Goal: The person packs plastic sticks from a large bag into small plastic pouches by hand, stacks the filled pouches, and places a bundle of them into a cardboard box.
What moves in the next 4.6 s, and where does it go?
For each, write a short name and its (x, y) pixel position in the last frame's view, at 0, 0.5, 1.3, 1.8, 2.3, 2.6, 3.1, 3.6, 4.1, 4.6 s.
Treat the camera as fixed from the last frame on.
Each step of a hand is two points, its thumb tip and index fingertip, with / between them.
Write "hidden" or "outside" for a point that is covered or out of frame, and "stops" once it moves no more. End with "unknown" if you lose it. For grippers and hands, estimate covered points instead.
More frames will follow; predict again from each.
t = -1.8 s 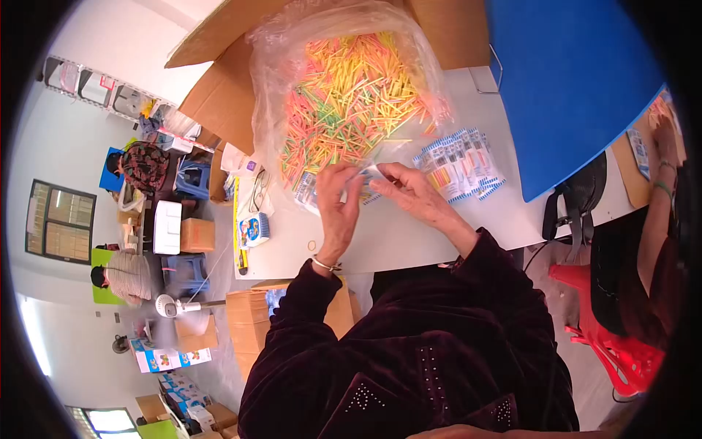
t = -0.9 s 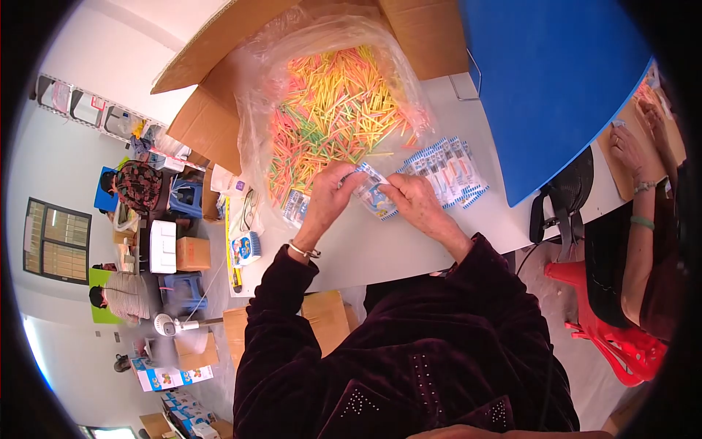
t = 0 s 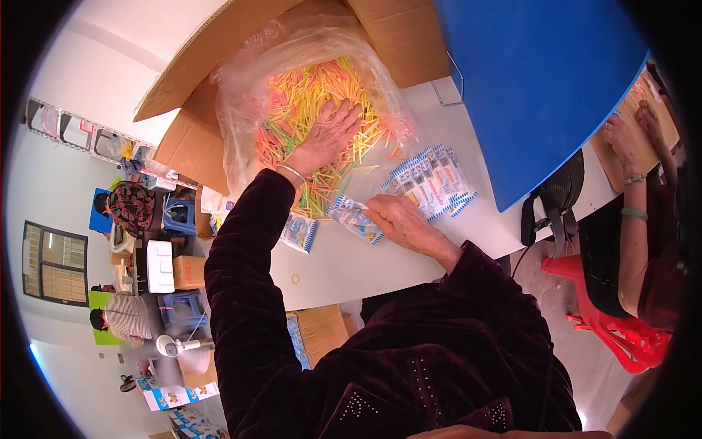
small blue-and-white striped plastic pouch: (358, 218) (357, 218) (356, 218) (357, 219) (356, 213) (365, 185) (370, 148) (369, 140) (369, 140) (364, 210)
bunch of yellow plastic sticks: hidden hidden hidden hidden (328, 115) (314, 123) (324, 137) (336, 142) (330, 142) (351, 114)
left hand: (343, 142)/(360, 120) (345, 145)/(362, 123) (349, 144)/(364, 123) (351, 150)/(363, 129) (345, 136)/(348, 118) (318, 125)/(329, 124) (329, 131)/(339, 129) (351, 146)/(353, 135) (335, 137)/(339, 136) (358, 119)/(357, 126)

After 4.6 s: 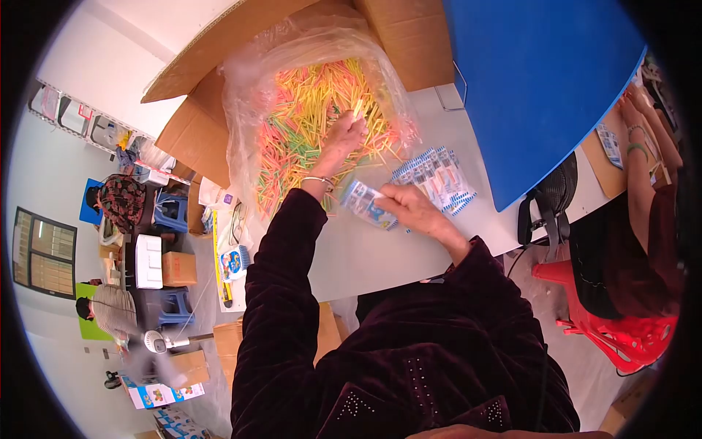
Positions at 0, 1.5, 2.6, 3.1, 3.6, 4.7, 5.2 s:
small blue-and-white striped plastic pouch: (369, 205) (372, 206) (344, 128) (342, 128) (354, 110) (361, 121) (360, 142)
bunch of yellow plastic sticks: (358, 113) (345, 119) (356, 174) (356, 166) (343, 158) (325, 132) (313, 133)
left hand: (364, 119)/(362, 126) (357, 126)/(356, 123) (362, 158)/(369, 155) (360, 145)/(370, 154) (347, 139)/(354, 137) (330, 124)/(336, 123) (316, 123)/(328, 121)
right hand: (379, 197)/(384, 204) (379, 204)/(382, 206) (350, 124)/(347, 126) (348, 121)/(344, 126) (362, 107)/(356, 108) (367, 120)/(366, 117) (359, 141)/(353, 135)

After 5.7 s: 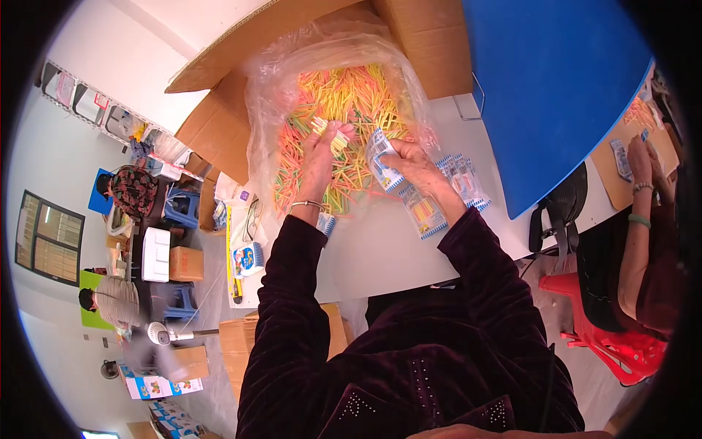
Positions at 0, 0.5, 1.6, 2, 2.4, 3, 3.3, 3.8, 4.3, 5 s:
small blue-and-white striped plastic pouch: (384, 160) (378, 159) (385, 184) (388, 184) (388, 177) (384, 175) (384, 176) (397, 166) (382, 183) (412, 217)
bunch of yellow plastic sticks: (330, 133) (349, 137) (333, 135) (356, 149) (376, 157) (384, 179) (387, 180) (398, 175) (387, 191) hidden
left hand: (333, 123)/(344, 124) (358, 140)/(357, 137) (329, 119)/(346, 125) (359, 138)/(374, 147) (370, 148)/(380, 140) (377, 152)/(379, 136) (375, 159)/(376, 144) (364, 161)/(365, 149) (379, 172)/(380, 158) (396, 199)/(395, 181)
right hand: (380, 160)/(373, 156) (380, 162)/(375, 157) (387, 178)/(382, 180) (390, 179)/(384, 182) (391, 172)/(382, 174) (393, 169)/(383, 170) (396, 167)/(384, 167) (398, 174)/(395, 177) (389, 194)/(386, 191) (402, 228)/(410, 227)

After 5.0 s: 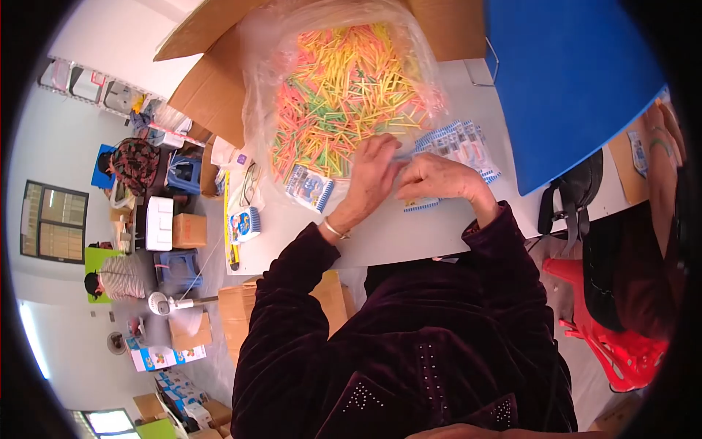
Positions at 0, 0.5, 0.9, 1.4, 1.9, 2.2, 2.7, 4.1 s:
small blue-and-white striped plastic pouch: (309, 188) (312, 187) (340, 162) (376, 164) (379, 169) (380, 194) stops
left hand: (398, 164)/(397, 144) (301, 189)/(292, 186) (324, 163)/(320, 157) (356, 151)/(357, 144) (355, 133)/(354, 126) (381, 142)/(377, 104) (380, 123)/(375, 98) (389, 105)/(385, 90)
right hand: (403, 195)/(411, 195) (394, 191)/(402, 193) (360, 155)/(369, 152) (380, 159)/(380, 157) (387, 167)/(396, 170) (387, 190)/(394, 188) (387, 189)/(398, 187) (387, 192)/(391, 189)

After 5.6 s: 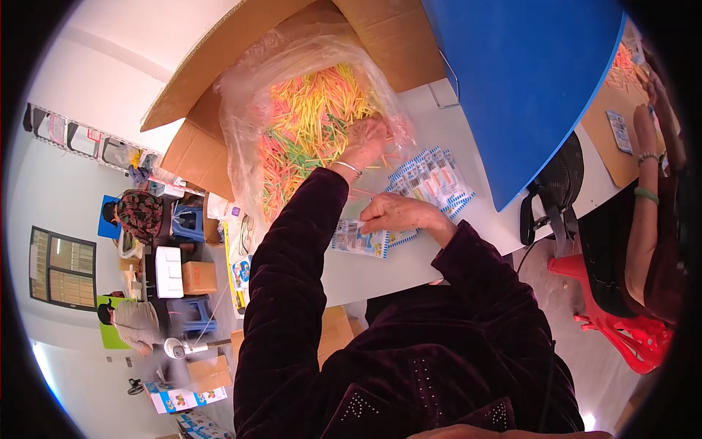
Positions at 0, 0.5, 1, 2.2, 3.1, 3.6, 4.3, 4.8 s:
small blue-and-white striped plastic pouch: (360, 238) (358, 231) (368, 136) (373, 125) (358, 136) (353, 177) (350, 186) (356, 189)
bunch of yellow plastic sticks: hidden (344, 119) (334, 130) (343, 146) (325, 157) (289, 151) (302, 161) (302, 163)
left hand: (380, 129)/(376, 125) (348, 123)/(350, 123) (335, 125)/(338, 122) (359, 149)/(356, 137) (311, 142)/(317, 143) (270, 133)/(282, 129) (284, 141)/(298, 141) (285, 144)/(298, 141)
right hand: (365, 232)/(378, 228) (365, 228)/(372, 226) (372, 139)/(371, 131) (373, 132)/(363, 130) (357, 136)/(354, 129) (353, 179)/(348, 174) (352, 182)/(347, 183) (353, 185)/(351, 186)

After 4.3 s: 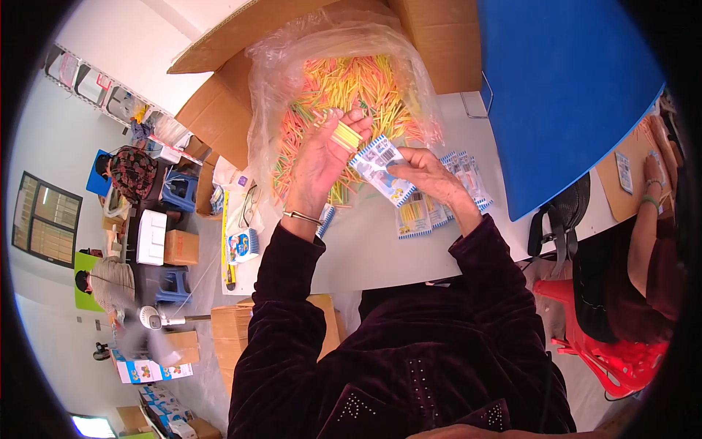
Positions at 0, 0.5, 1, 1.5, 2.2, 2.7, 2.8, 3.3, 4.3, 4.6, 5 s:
small blue-and-white striped plastic pouch: (384, 171) (388, 176) (386, 179) (388, 179) (385, 182) (383, 184) (382, 185) (383, 187) (383, 192) (389, 206) (405, 220)
bunch of yellow plastic sticks: (346, 136) (347, 138) (346, 137) (349, 141) (352, 145) (355, 153) (353, 155) (358, 160) (385, 197) (388, 210) (405, 223)
left hand: (332, 112)/(345, 115) (333, 114)/(346, 114) (332, 117)/(343, 115) (335, 119)/(346, 118) (338, 121)/(351, 121) (344, 127)/(359, 131) (343, 132)/(360, 135) (366, 150)/(377, 152) (382, 177)/(385, 163) (389, 193)/(392, 175) (359, 193)/(356, 179)
right hand: (388, 167)/(380, 168) (387, 171)/(382, 171) (390, 174)/(381, 174) (390, 173)/(383, 175) (391, 182)/(387, 188) (389, 184)/(395, 193) (389, 183)/(394, 191) (388, 189)/(402, 193) (386, 199)/(384, 199) (398, 178)/(397, 175) (403, 164)/(401, 161)

